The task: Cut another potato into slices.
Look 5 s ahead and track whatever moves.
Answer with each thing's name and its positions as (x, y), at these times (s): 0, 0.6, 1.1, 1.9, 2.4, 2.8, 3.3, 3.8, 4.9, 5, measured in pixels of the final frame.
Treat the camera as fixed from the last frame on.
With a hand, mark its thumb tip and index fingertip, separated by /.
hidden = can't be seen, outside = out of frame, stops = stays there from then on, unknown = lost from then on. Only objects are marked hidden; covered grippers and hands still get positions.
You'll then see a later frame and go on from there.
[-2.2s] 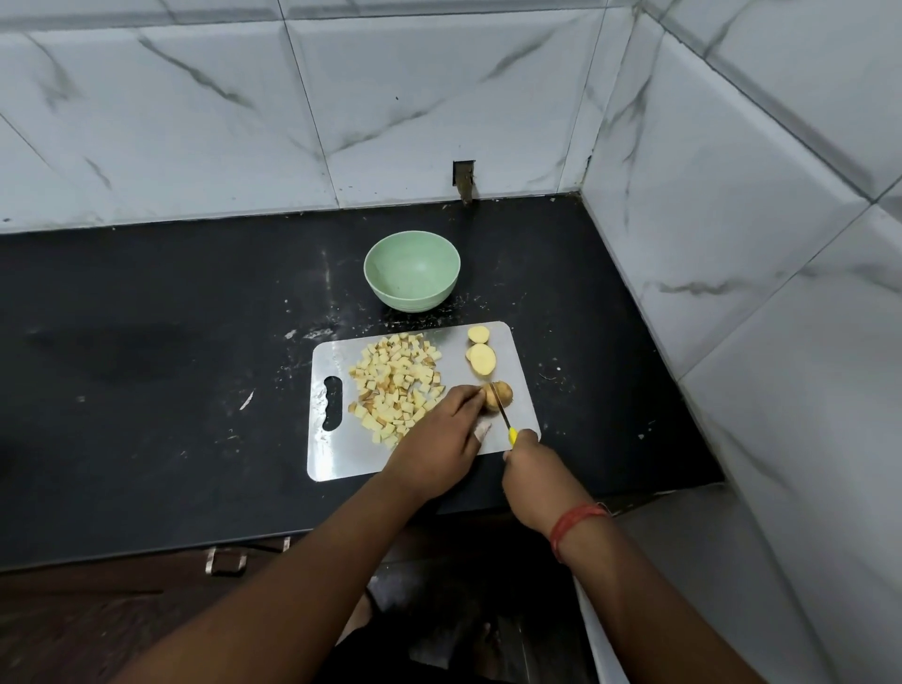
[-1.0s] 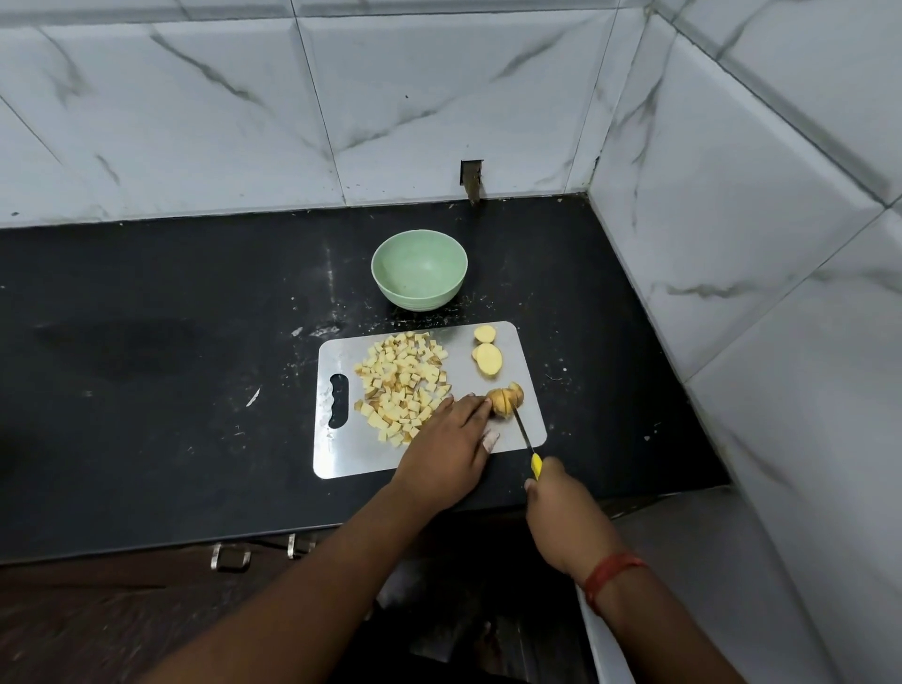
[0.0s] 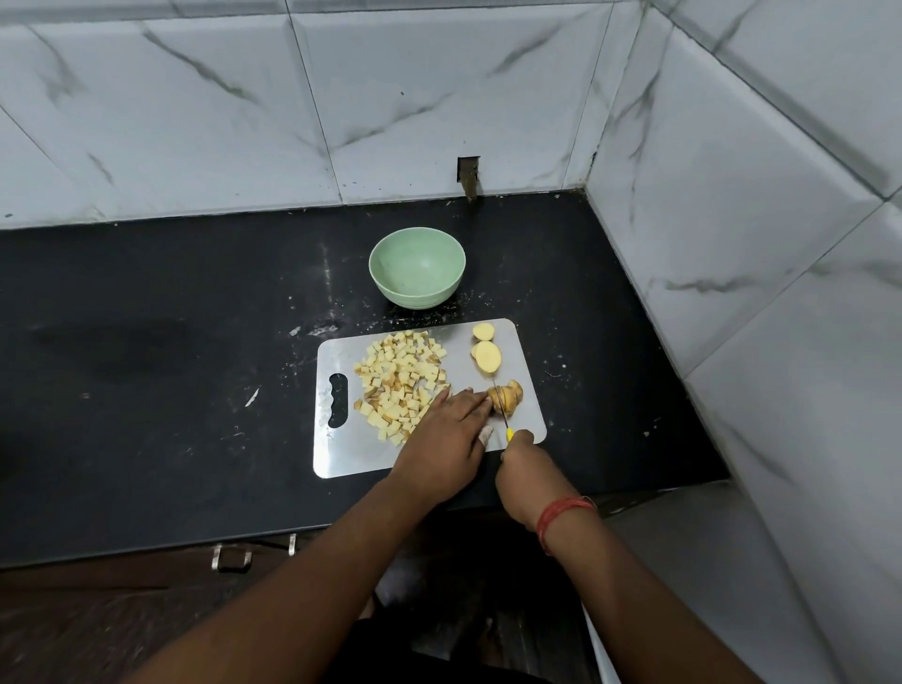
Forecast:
yellow-handled knife: (506, 420) (504, 423) (507, 428) (522, 446) (519, 431) (516, 425) (521, 432) (512, 426) stops
left hand: (482, 427)/(486, 392) (482, 423)/(491, 388) (484, 426)/(506, 395) (482, 432)/(493, 398) (482, 444)/(493, 419) (488, 432)/(487, 415) (492, 449)/(489, 414) (489, 442)/(485, 411) (489, 435)/(483, 403) (489, 434)/(482, 403)
right hand: (514, 468)/(520, 444) (510, 458)/(516, 445) (511, 471)/(515, 458) (536, 487)/(537, 479) (519, 460)/(524, 466) (514, 451)/(518, 460) (522, 460)/(527, 466) (525, 463)/(525, 456) (522, 462)/(523, 437) (523, 467)/(524, 439)

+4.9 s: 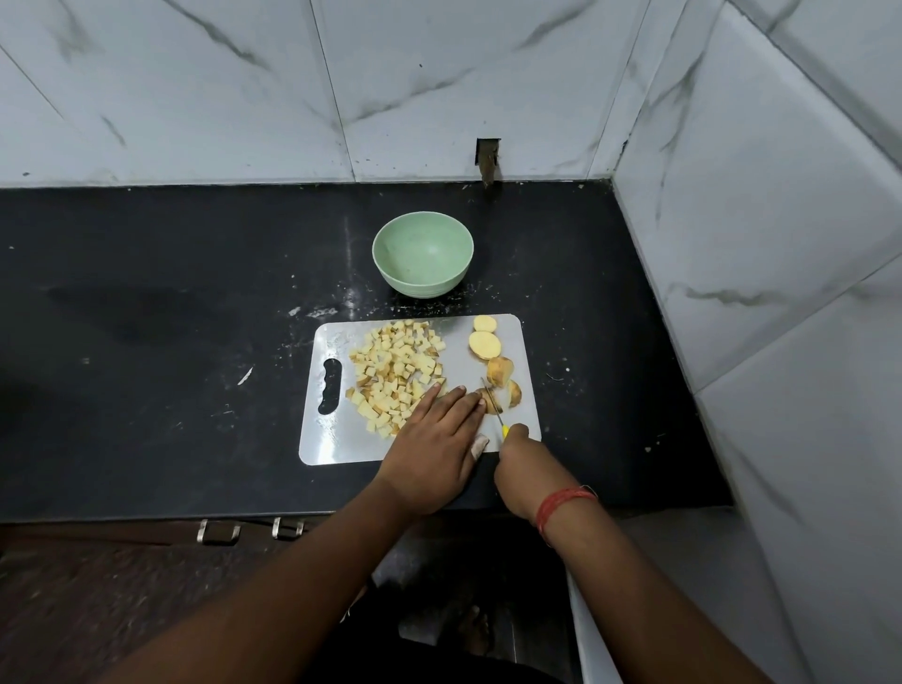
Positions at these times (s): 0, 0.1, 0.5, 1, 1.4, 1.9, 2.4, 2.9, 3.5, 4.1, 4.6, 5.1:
yellow-handled knife: (500, 419) (502, 422) (506, 439) (519, 460) (503, 428) (498, 425) (497, 425) (517, 465) (500, 431) (498, 430) (505, 447) (526, 451)
right hand: (513, 467)/(516, 440) (513, 472)/(518, 442) (518, 486)/(519, 463) (534, 509)/(536, 493) (508, 469)/(515, 456) (505, 461)/(511, 449) (506, 465)/(507, 467) (528, 507)/(529, 502) (511, 474)/(513, 460) (506, 467)/(508, 459) (514, 491)/(518, 481) (535, 490)/(536, 491)

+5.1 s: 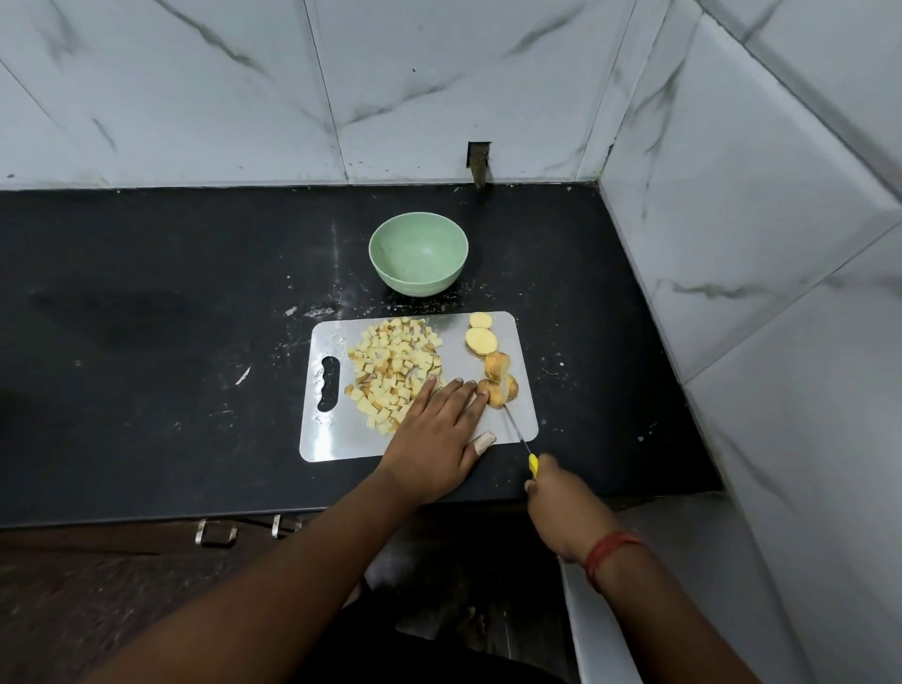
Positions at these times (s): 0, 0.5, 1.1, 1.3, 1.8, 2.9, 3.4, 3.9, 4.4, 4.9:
yellow-handled knife: (524, 443) (511, 449) (516, 426) (513, 427) (510, 429) (499, 418) (503, 434) (507, 432) (493, 420) (494, 424)
left hand: (486, 432)/(479, 390) (478, 409)/(477, 385) (474, 410)/(476, 383) (473, 409)/(476, 381) (474, 408)/(481, 387) (480, 432)/(481, 396) (482, 431)/(480, 397) (482, 441)/(475, 394) stops
right hand: (534, 480)/(535, 482) (520, 487)/(523, 485) (528, 468)/(528, 453) (527, 471)/(525, 455) (521, 471)/(520, 464) (504, 451)/(506, 443) (510, 473)/(513, 459) (513, 468)/(518, 470) (501, 459)/(503, 450) (502, 464)/(503, 456)

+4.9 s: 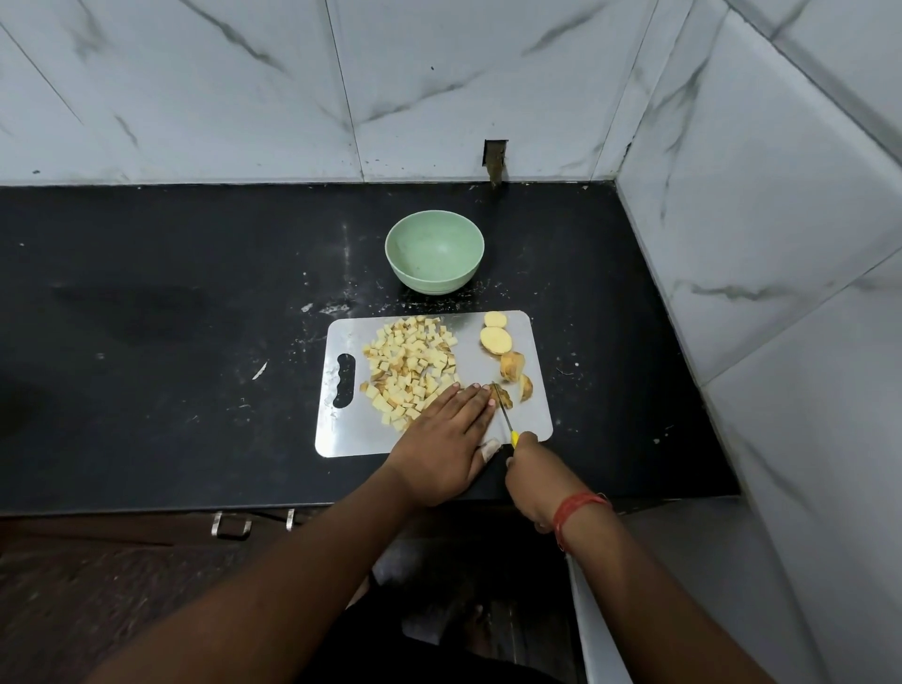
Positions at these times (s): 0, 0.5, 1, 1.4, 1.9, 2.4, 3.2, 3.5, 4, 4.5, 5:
yellow-handled knife: (509, 423) (528, 451) (508, 421) (505, 420) (504, 422) (510, 449) (503, 428) (502, 426) (502, 425) (504, 434) (522, 453)
right hand: (516, 463)/(518, 456) (535, 491)/(537, 491) (516, 454)/(519, 448) (511, 456)/(511, 450) (513, 458)/(517, 447) (525, 497)/(525, 482) (515, 471)/(516, 459) (512, 471)/(514, 454) (512, 466)/(516, 453) (515, 475)/(517, 459) (529, 490)/(534, 492)

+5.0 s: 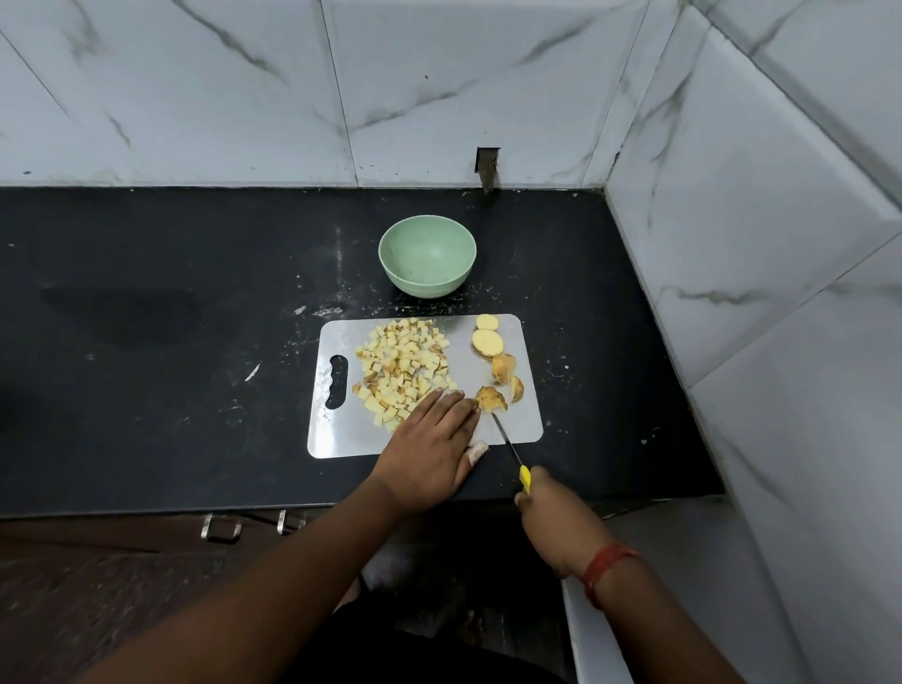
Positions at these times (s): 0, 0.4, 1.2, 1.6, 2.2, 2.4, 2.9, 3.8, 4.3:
yellow-handled knife: (513, 453) (551, 419) (538, 423) (539, 422) (527, 424) (526, 424) (523, 430) (536, 441) (540, 439)
potato chunk with skin: (490, 399) (503, 391) (475, 380) (461, 374) stops
left hand: (480, 441)/(472, 408) (506, 444)/(503, 406) (476, 423)/(470, 385) (510, 445)/(505, 402) (507, 443)/(502, 398) (506, 442)/(502, 397) (503, 440)/(501, 398) (500, 438)/(495, 400) (498, 435)/(497, 396)
right hand: (520, 489)/(524, 492) (547, 449)/(549, 447) (541, 456)/(547, 459) (540, 451)/(546, 453) (533, 463)/(539, 451) (535, 463)/(539, 453) (530, 464)/(534, 456) (540, 475)/(543, 479) (543, 473)/(547, 477)

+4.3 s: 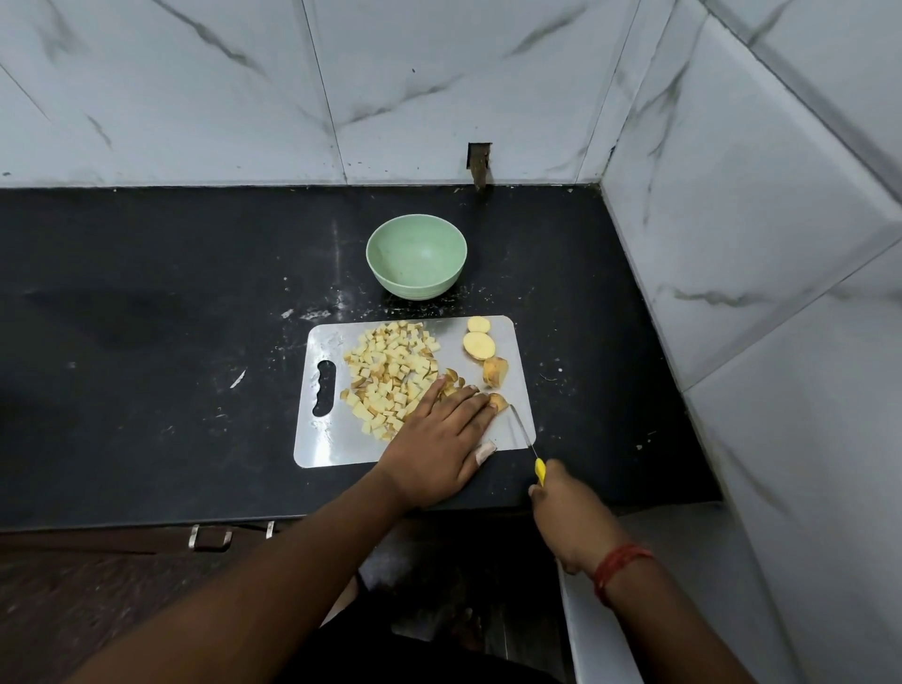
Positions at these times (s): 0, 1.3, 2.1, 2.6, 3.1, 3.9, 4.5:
yellow-handled knife: (531, 447) (514, 429) (512, 434) (508, 431) (517, 443) (503, 434) (505, 441)
right hand: (535, 482)/(539, 486) (516, 462)/(523, 464) (517, 470)/(519, 464) (515, 467)/(522, 462) (520, 477)/(524, 480) (509, 468)/(509, 463) (512, 481)/(513, 476)

